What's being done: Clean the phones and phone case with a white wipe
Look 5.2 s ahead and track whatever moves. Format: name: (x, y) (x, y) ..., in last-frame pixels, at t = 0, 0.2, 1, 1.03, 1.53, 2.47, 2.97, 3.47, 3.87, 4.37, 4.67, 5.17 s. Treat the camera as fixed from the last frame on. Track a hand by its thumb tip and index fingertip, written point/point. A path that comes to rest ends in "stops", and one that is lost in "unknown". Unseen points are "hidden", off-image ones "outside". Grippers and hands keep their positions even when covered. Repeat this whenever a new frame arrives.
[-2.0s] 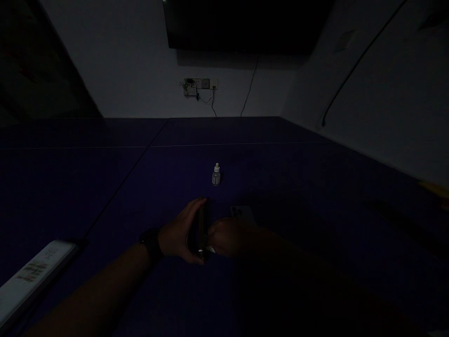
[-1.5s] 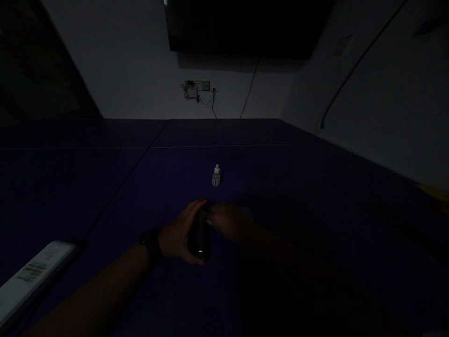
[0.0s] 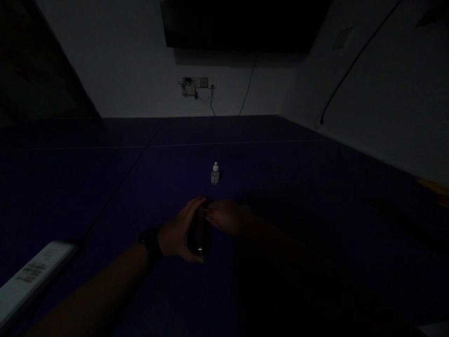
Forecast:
dark translucent phone case: (201, 230) (200, 230) (201, 230) (201, 230) (197, 225) (196, 210) (195, 211) (194, 212) stops
white wipe: (208, 219) (209, 222) (209, 235) (209, 236) (210, 248) (206, 217) (200, 224) (202, 226) (203, 237) (202, 235) (201, 228) (201, 238)
left hand: (201, 271)/(205, 200) (200, 270)/(205, 199) (199, 273)/(205, 201) (199, 273)/(205, 201) (192, 255)/(200, 195) (199, 244)/(202, 203) (199, 243)/(200, 204) (198, 244)/(201, 205) (198, 247)/(201, 206) stops

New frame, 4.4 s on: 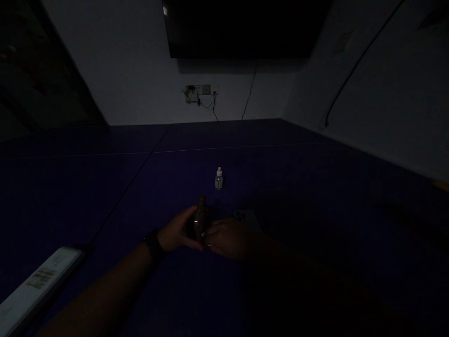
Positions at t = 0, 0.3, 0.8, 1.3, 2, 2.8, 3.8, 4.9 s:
dark translucent phone case: (201, 219) (200, 219) (200, 220) (200, 219) (200, 220) (198, 214) (200, 228) (198, 229)
white wipe: (207, 241) (205, 234) (206, 244) (204, 234) (205, 231) (211, 243) (215, 249) (205, 245)
left hand: (202, 254)/(206, 212) (202, 254)/(205, 212) (202, 255)/(205, 212) (202, 255)/(205, 214) (202, 256)/(205, 214) (201, 243)/(205, 209) (200, 276)/(207, 211) (199, 276)/(206, 210)
right hand: (208, 246)/(207, 247) (209, 240)/(211, 244) (209, 247)/(209, 248) (211, 239)/(211, 241) (211, 231)/(212, 235) (205, 253)/(206, 242) (212, 256)/(201, 256) (208, 249)/(205, 249)

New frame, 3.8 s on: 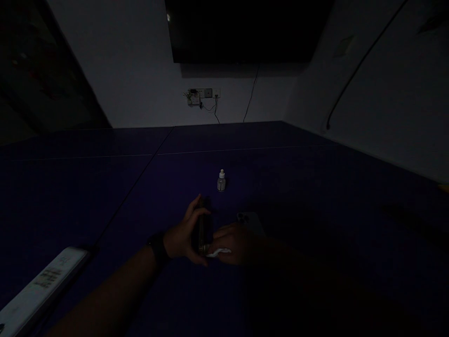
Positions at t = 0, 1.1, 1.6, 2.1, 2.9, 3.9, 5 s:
white wipe: (219, 252) (209, 247) (210, 249) (209, 238) (210, 229) (212, 231) (217, 234)
left hand: (204, 278)/(210, 213) (202, 278)/(209, 212) (202, 281)/(210, 214) (202, 282)/(211, 215) (202, 282)/(211, 214) (200, 288)/(214, 216) (200, 258)/(201, 199)
right hand: (215, 259)/(205, 258) (212, 251)/(208, 251) (212, 253)/(206, 253) (213, 240)/(209, 242) (213, 229)/(210, 231) (215, 228)/(213, 229) (209, 239)/(207, 236)

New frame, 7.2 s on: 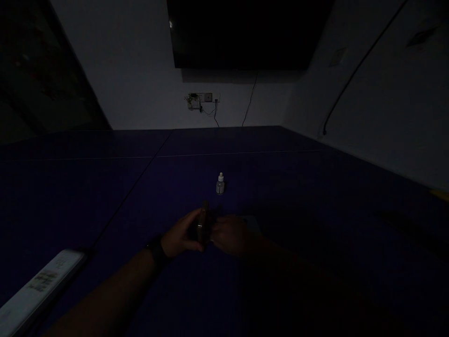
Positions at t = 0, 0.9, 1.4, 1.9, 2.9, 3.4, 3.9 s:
left hand: (202, 254)/(206, 210) (202, 254)/(206, 209) (203, 254)/(205, 209) (203, 253)/(206, 209) (198, 247)/(204, 205) (201, 272)/(204, 209) (202, 273)/(206, 210)

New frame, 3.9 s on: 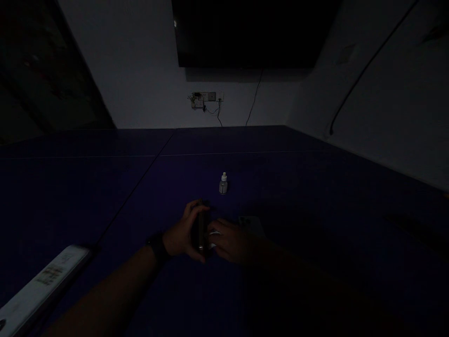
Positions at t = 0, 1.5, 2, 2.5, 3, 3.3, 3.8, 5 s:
left hand: (205, 272)/(209, 209) (204, 274)/(209, 210) (204, 274)/(209, 210) (203, 275)/(210, 210) (203, 278)/(211, 210) stops
right hand: (214, 249)/(207, 247) (212, 246)/(206, 250) (213, 248)/(207, 252) (215, 241)/(204, 247) (214, 236)/(206, 236) (214, 235)/(207, 236) (215, 234)/(206, 235) (214, 240)/(208, 233)

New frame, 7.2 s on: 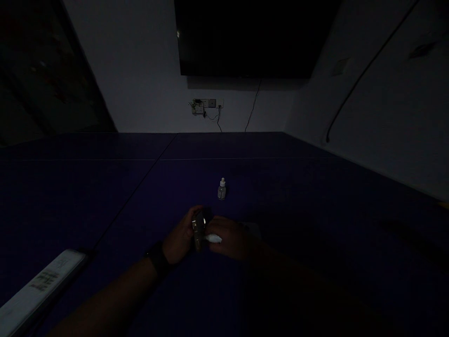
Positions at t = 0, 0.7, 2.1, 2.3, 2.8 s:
dark translucent phone case: (199, 230) (197, 220) stops
white wipe: (213, 239) (215, 238) (209, 249) (210, 235) (213, 237)
left hand: (188, 230)/(204, 208) (200, 244)/(202, 213) stops
right hand: (207, 245)/(203, 241) (211, 244)/(204, 242) (209, 250)/(203, 251) (211, 240)/(206, 242) (209, 240)/(205, 240)

